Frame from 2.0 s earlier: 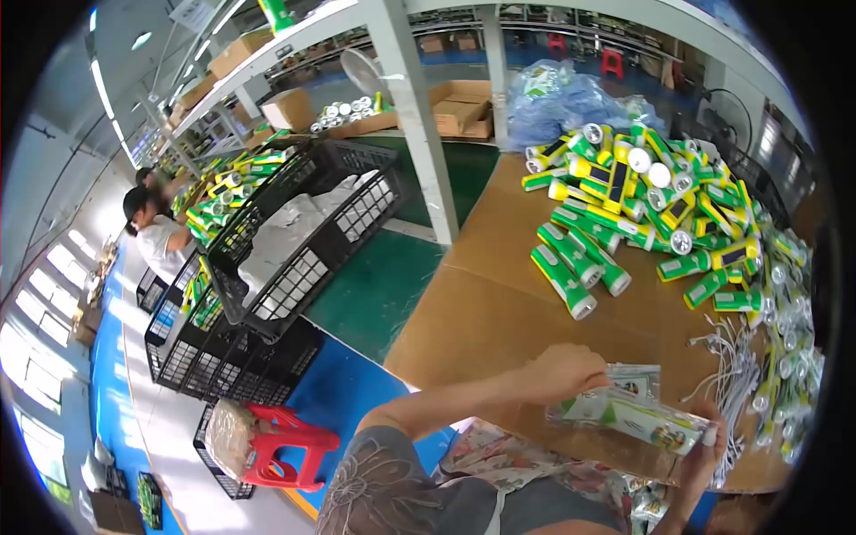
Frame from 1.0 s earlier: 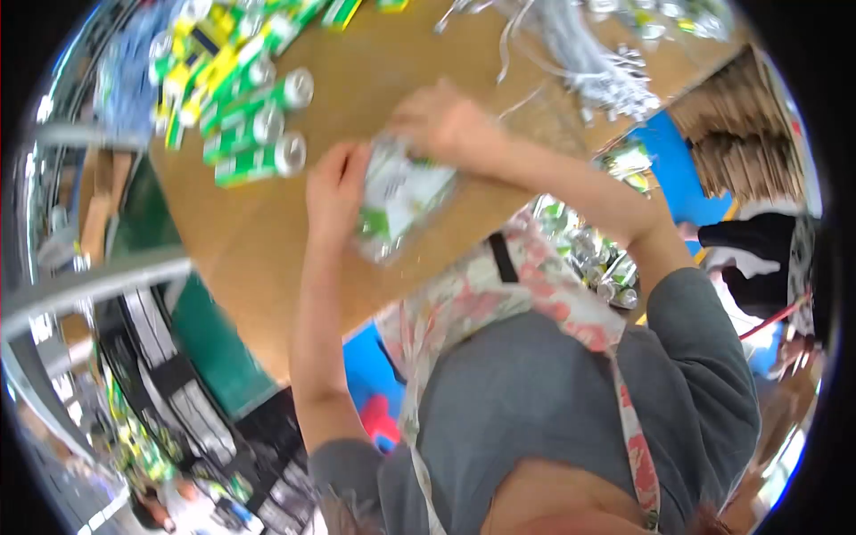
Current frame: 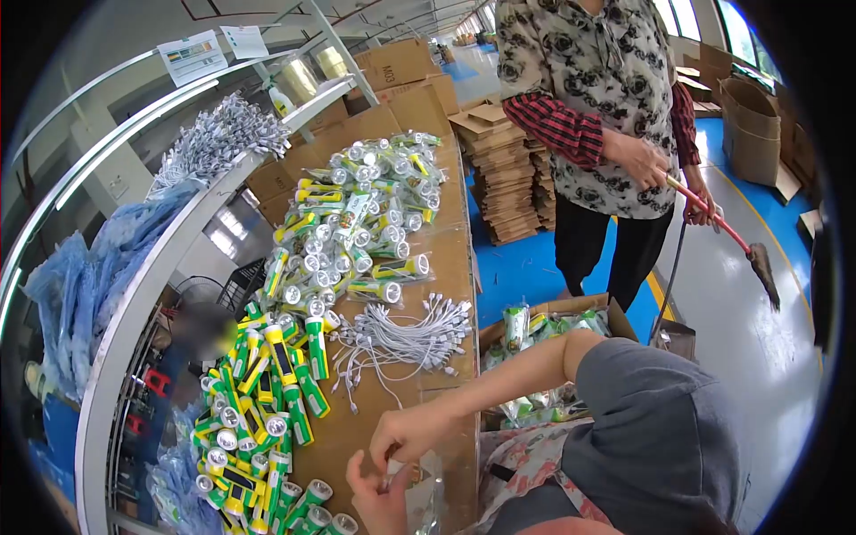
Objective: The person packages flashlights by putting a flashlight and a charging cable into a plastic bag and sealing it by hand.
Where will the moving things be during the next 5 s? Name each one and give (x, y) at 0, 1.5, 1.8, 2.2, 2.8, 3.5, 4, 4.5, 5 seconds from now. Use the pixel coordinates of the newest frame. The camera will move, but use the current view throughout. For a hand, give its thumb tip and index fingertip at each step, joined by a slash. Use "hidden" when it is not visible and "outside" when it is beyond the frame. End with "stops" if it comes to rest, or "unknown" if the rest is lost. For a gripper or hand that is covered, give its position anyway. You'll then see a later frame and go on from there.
clear printed plastic bag: (421, 495) hidden (358, 456) (300, 460) (367, 461) (412, 507) (407, 491) (419, 453) (414, 469)
green and yellow flashlight: (317, 348) (317, 348) (317, 348) (317, 348) (324, 364) (367, 475) (369, 503) (430, 469) (425, 469)
white charging cable: hidden hidden (387, 452) (320, 379) (343, 359) (341, 408) (340, 487) hidden hidden
left hand: (402, 472)/(363, 457) (326, 466)/(331, 465) (362, 459)/(364, 460) (316, 483)/(323, 480) (386, 507)/(387, 507) (419, 532)/(418, 530) (392, 509)/(385, 500) (417, 494)/(413, 489) (406, 497)/(396, 507)
right hand: (397, 465)/(390, 469) (387, 455)/(384, 459) (414, 447)/(417, 452) (336, 372)/(328, 371) (339, 350)/(329, 350) (391, 467)/(372, 458) (398, 491)/(354, 504) (447, 439)/(430, 448) (434, 422)/(424, 430)

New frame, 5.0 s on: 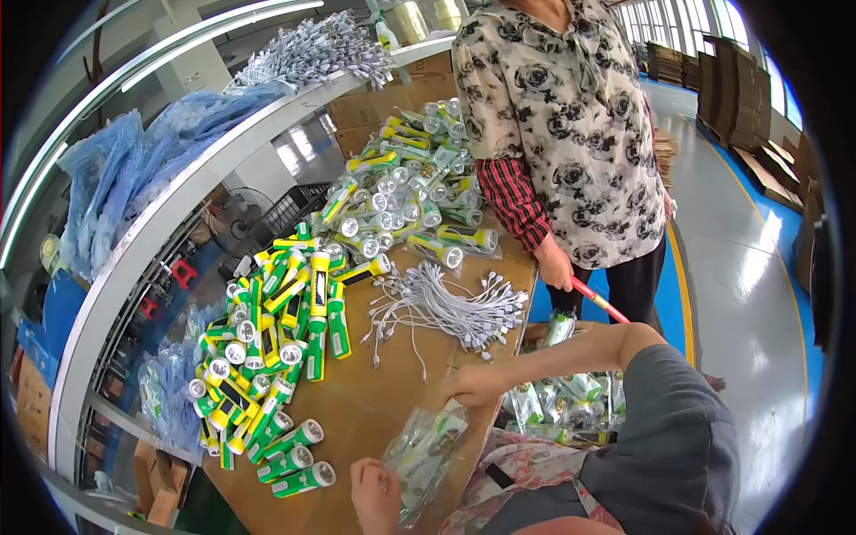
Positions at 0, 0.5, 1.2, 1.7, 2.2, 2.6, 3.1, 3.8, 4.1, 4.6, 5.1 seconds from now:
clear printed plastic bag: (425, 452) (507, 386) hidden hidden hidden hidden hidden hidden hidden hidden hidden
clear printed plastic bag: (405, 453) (405, 453) (397, 469) (412, 449) (433, 464) (412, 425) (341, 348) (233, 525) outside (316, 506) (432, 410)
green and yellow flashlight: (428, 448) (519, 375) hidden hidden hidden hidden hidden hidden hidden hidden hidden
green and yellow flashlight: (304, 480) (304, 480) (304, 480) (304, 480) (304, 480) (304, 480) (304, 480) (300, 484) (305, 513) (352, 373) (394, 394)
white charging cable: hidden hidden hidden hidden hidden (441, 320) (382, 395) (301, 485) (281, 505) (378, 389) (354, 390)
left hand: (399, 470)/(385, 477) (401, 477)/(399, 479) (380, 468)/(374, 465) (398, 481)/(360, 458) (422, 453)/(413, 452) (381, 476)/(386, 470) (362, 398)/(356, 391) outside outside outside/(337, 534) (411, 434)/(402, 426)
right hand: (456, 405)/(442, 410) (523, 321)/(519, 334) (404, 440)/(382, 436) (412, 420)/(400, 425) (436, 417)/(421, 427) (445, 323)/(440, 316) (391, 404)/(374, 402) (288, 476)/(289, 469) (297, 497)/(288, 486) (359, 391)/(336, 367) (427, 398)/(387, 397)

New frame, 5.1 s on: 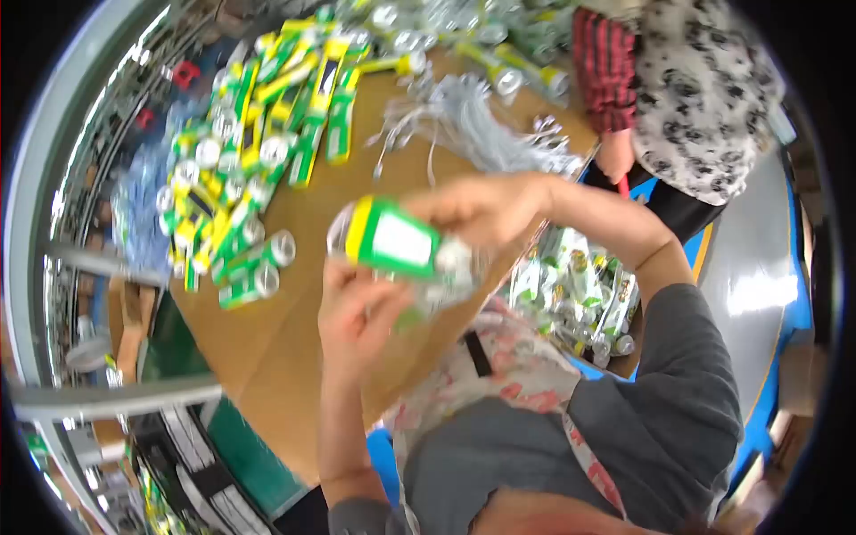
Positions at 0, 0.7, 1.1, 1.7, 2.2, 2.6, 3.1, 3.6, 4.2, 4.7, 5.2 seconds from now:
clear printed plastic bag: (441, 278) (434, 255) (422, 287) (404, 324) (556, 242) (580, 236) hidden hidden hidden hidden hidden
clear printed plastic bag: (360, 289) (360, 289) (360, 289) (360, 289) (360, 289) (363, 279) (377, 275) (388, 300) (351, 154) (399, 316) (397, 293)
green and yellow flashlight: (395, 241) (439, 251) (429, 278) (409, 319) (556, 241) (579, 236) hidden hidden hidden hidden hidden
left hand: (404, 300)/(395, 289) (402, 296)/(391, 306) (397, 322)/(376, 308) (460, 282)/(451, 278) (393, 352)/(384, 308) (363, 296)/(334, 268) (334, 326)/(326, 309) (345, 328)/(333, 324) (361, 346)/(341, 323) (378, 328)/(340, 299) (341, 357)/(345, 352)
right hand: (444, 266)/(384, 246) (506, 235)/(487, 206) (471, 220)/(462, 219) (474, 253)/(469, 252) (571, 172)/(564, 190) (601, 254)/(594, 246) (546, 204)/(531, 189) (372, 309)/(353, 310) (508, 85)/(498, 40) (362, 328)/(349, 330) (427, 230)/(406, 222)

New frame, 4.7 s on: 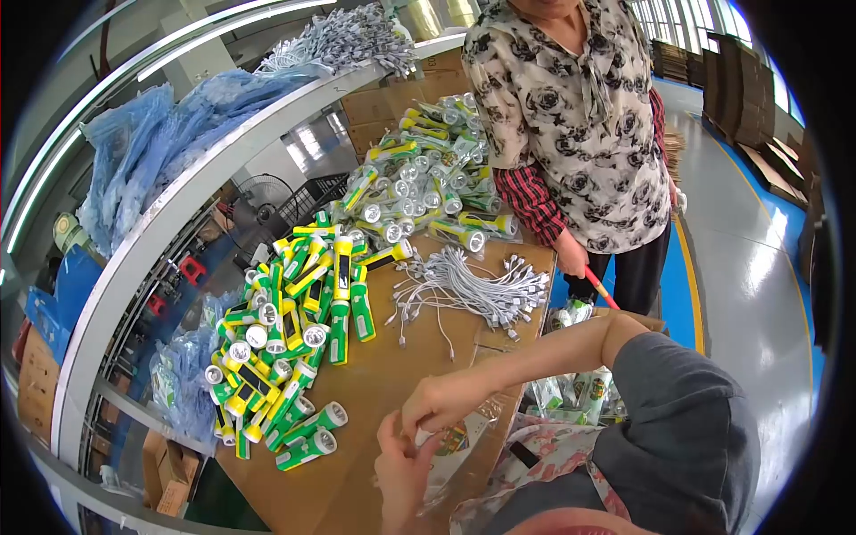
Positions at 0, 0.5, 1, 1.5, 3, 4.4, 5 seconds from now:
clear printed plastic bag: (448, 448) (442, 434) (351, 414) (313, 361) (437, 432) hidden hidden
green and yellow flashlight: (306, 449) (306, 449) (306, 449) (306, 449) (358, 409) hidden hidden
white charging cable: hidden hidden (444, 287) (356, 422) (333, 435) hidden hidden
left hand: (436, 434)/(402, 421) (409, 472)/(411, 470) (345, 459)/(354, 464) (312, 415)/(319, 409) (408, 446)/(403, 440) (465, 401)/(459, 404) (399, 428)/(392, 425)
right hand: (425, 431)/(415, 435) (451, 359)/(436, 358) (445, 287)/(441, 285) (358, 413)/(361, 414) (389, 418)/(354, 415) (487, 382)/(473, 374) (481, 359)/(458, 351)

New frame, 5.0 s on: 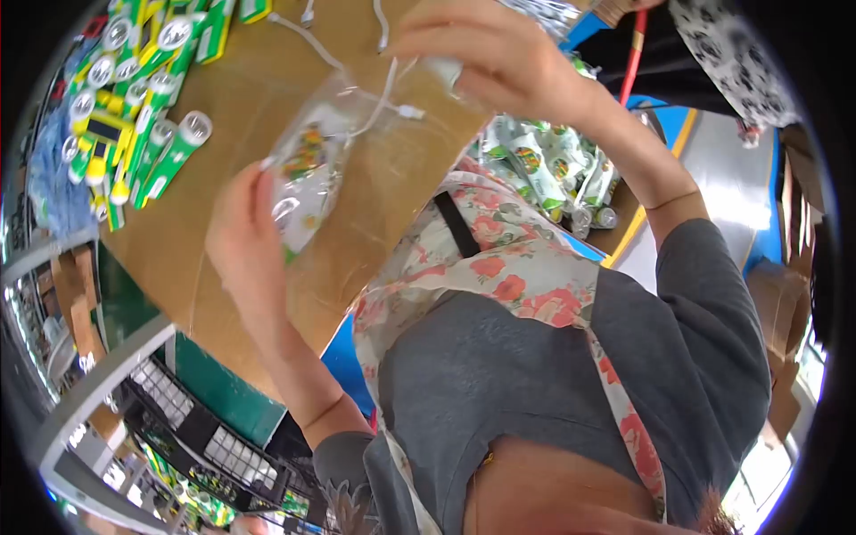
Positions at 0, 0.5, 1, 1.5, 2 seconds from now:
clear printed plastic bag: (308, 174) (363, 243) (338, 206) (224, 94) (105, 268)
white charging cable: (385, 94) (402, 78) (343, 13) (278, 170) (178, 262)
left hand: (267, 176)/(258, 167) (356, 215)/(258, 157) (287, 287)/(283, 275) (234, 155)/(223, 156) (114, 289)/(120, 289)
right hand: (453, 71)/(410, 42) (318, 209)/(299, 217) (339, 102)/(342, 106) (274, 158)/(260, 160) (179, 260)/(198, 264)

